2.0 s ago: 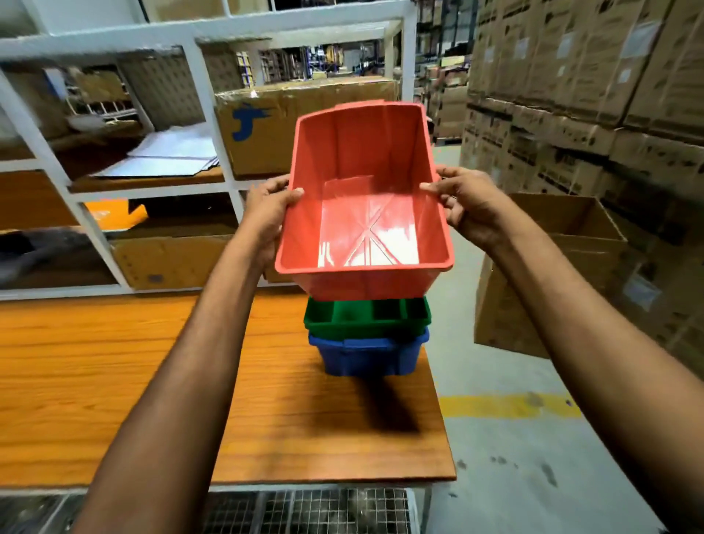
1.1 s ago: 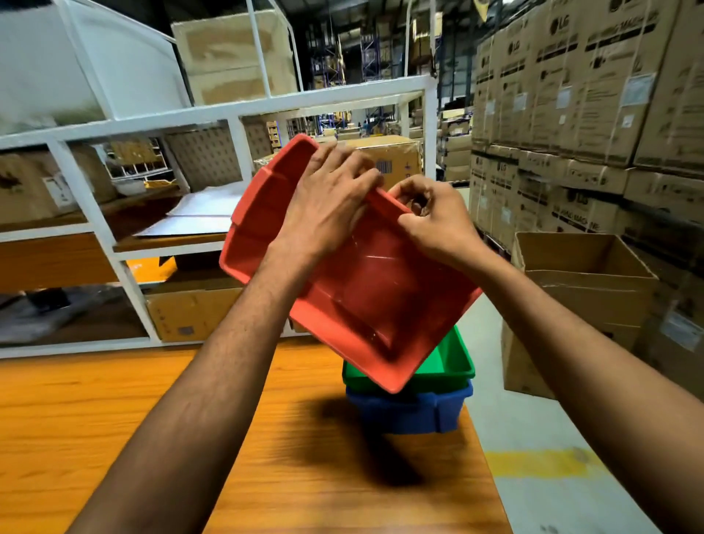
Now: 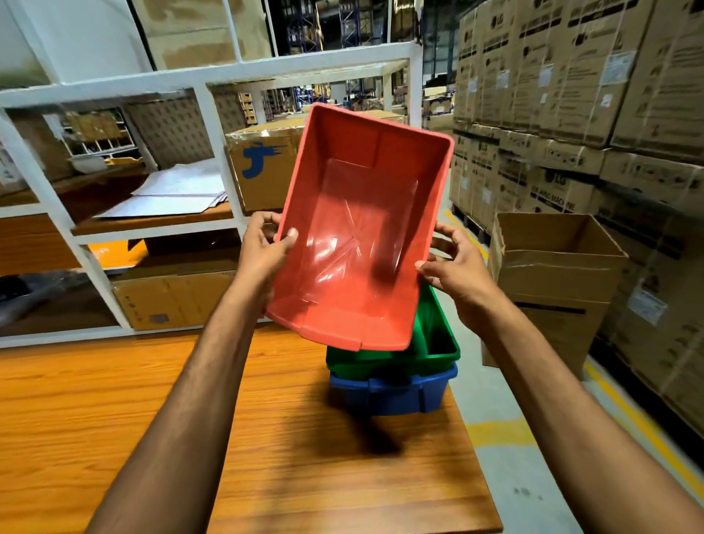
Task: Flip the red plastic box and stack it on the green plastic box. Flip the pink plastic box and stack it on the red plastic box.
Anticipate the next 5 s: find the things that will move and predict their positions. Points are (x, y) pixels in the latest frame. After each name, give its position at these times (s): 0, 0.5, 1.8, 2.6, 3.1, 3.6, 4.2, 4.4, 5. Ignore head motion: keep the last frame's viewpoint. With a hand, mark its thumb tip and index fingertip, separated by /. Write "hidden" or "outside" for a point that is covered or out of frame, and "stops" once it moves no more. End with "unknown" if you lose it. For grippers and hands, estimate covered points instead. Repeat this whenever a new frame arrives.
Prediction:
red plastic box: (361, 228) (365, 232) (386, 302) (386, 302) hidden hidden hidden hidden hidden
left hand: (296, 233)/(286, 223) (306, 262)/(296, 228) (325, 288)/(319, 281) outside outside outside outside outside outside
right hand: (423, 273)/(427, 231) (428, 256)/(432, 212) (437, 283)/(443, 270) outside/(300, 532) outside outside outside outside outside

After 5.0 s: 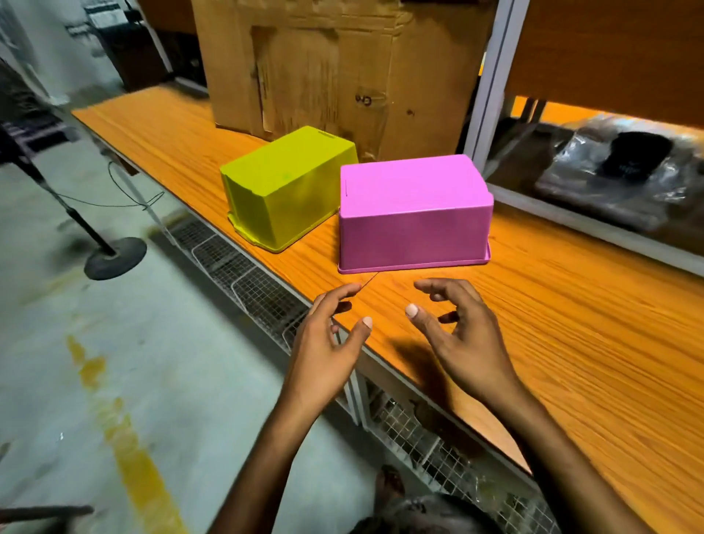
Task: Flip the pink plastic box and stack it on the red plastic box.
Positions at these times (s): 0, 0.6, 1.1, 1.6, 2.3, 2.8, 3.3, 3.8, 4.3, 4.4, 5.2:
pink plastic box: (414, 214) (420, 222) (418, 232) (488, 169) (520, 144) (504, 163) (520, 166) (569, 150) (503, 197) (497, 195) (522, 335)
left hand: (368, 321)/(363, 286) (372, 168)/(371, 156) (411, 165)/(397, 159) (412, 116)/(407, 118) (395, 55)/(437, 110) (386, 40)/(412, 111) (417, 98)/(419, 111) (414, 172)/(444, 124) (408, 201)/(427, 167) (406, 208)/(422, 175) (433, 228)/(457, 206)
right hand: (411, 309)/(416, 284) (384, 205)/(428, 203) (397, 203)/(430, 214) (445, 210)/(504, 164) (508, 118)/(536, 136) (473, 207)/(534, 156) (493, 227)/(531, 166) (540, 217)/(582, 162) (475, 219)/(524, 153) (457, 209)/(497, 141) (511, 404)/(564, 354)

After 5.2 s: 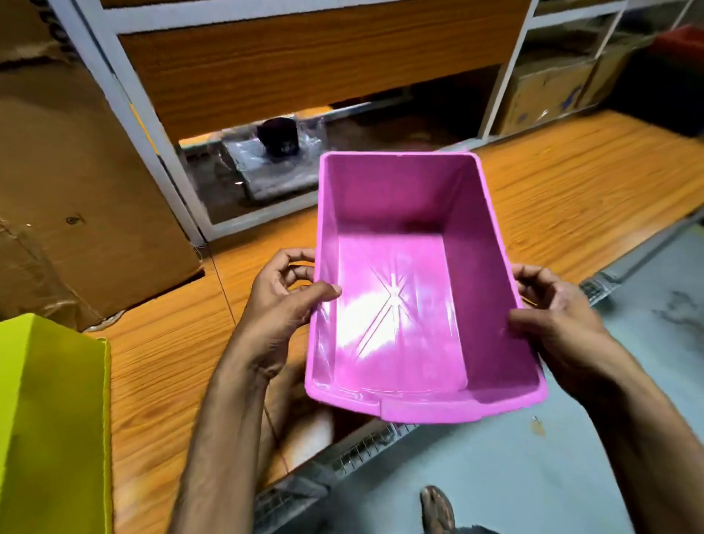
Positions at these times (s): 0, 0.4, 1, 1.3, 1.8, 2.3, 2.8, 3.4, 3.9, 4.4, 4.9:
pink plastic box: (409, 292) (619, 322) outside outside outside outside outside outside outside outside outside
left hand: (337, 293)/(323, 258) (540, 293)/(539, 258) outside outside outside outside outside outside outside outside outside
right hand: (503, 329)/(495, 275) outside outside outside outside outside outside outside outside outside outside

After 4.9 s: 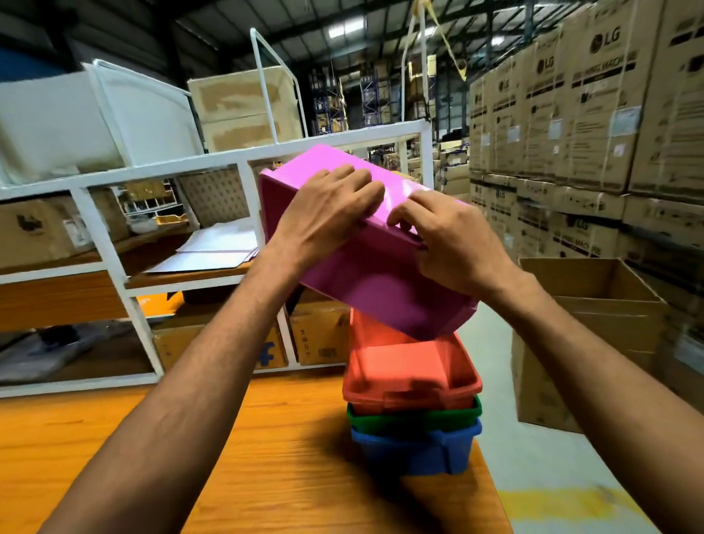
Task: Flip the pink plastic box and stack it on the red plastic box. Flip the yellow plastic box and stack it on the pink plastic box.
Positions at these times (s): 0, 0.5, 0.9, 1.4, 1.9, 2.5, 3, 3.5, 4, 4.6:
pink plastic box: (372, 244) (375, 241) (378, 243) (379, 260) (402, 322) (403, 333) (395, 337) (395, 337) hidden hidden
left hand: (364, 206)/(366, 204) (326, 239)/(342, 221) (310, 247)/(301, 240) (326, 275)/(323, 266) (347, 290)/(345, 297) (351, 324)/(350, 328) (329, 359)/(318, 345) outside outside outside
right hand: (423, 242)/(398, 224) (453, 231)/(443, 194) (456, 266)/(461, 239) (443, 262)/(431, 236) (453, 293)/(447, 289) (453, 326)/(447, 321) (428, 339)/(423, 316) outside outside outside

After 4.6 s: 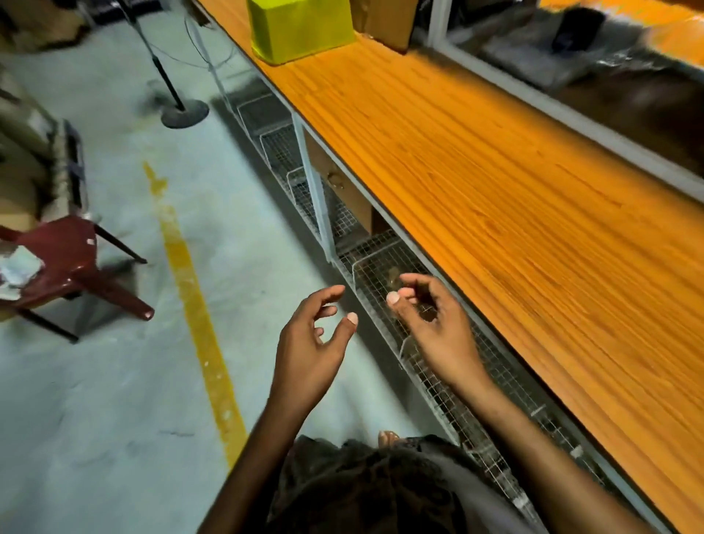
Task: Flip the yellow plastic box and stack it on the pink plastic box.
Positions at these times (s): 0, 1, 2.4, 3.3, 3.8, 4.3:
yellow plastic box: (300, 26) (300, 26) (291, 1) outside outside (312, 13)
left hand: (348, 309)/(342, 284) (244, 61)/(239, 44) outside outside outside (281, 15)/(293, 6)
right hand: (390, 291)/(395, 273) (274, 58)/(283, 51) outside outside outside outside

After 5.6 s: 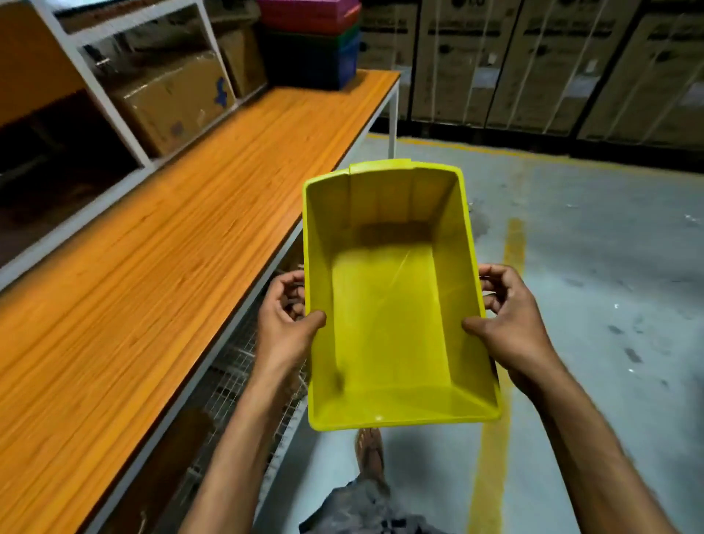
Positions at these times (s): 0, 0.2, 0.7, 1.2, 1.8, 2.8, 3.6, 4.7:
yellow plastic box: (396, 297) (435, 243) (497, 125) (497, 73) (464, 1) outside outside outside
left hand: (323, 313)/(316, 276) (376, 250)/(374, 217) (443, 139)/(443, 111) (458, 79)/(452, 63) (431, 15)/outside outside outside outside
right hand: (465, 320)/(472, 271) (490, 266)/(505, 232) (535, 150)/(556, 124) (529, 76)/(535, 58) (488, 8)/outside outside outside outside

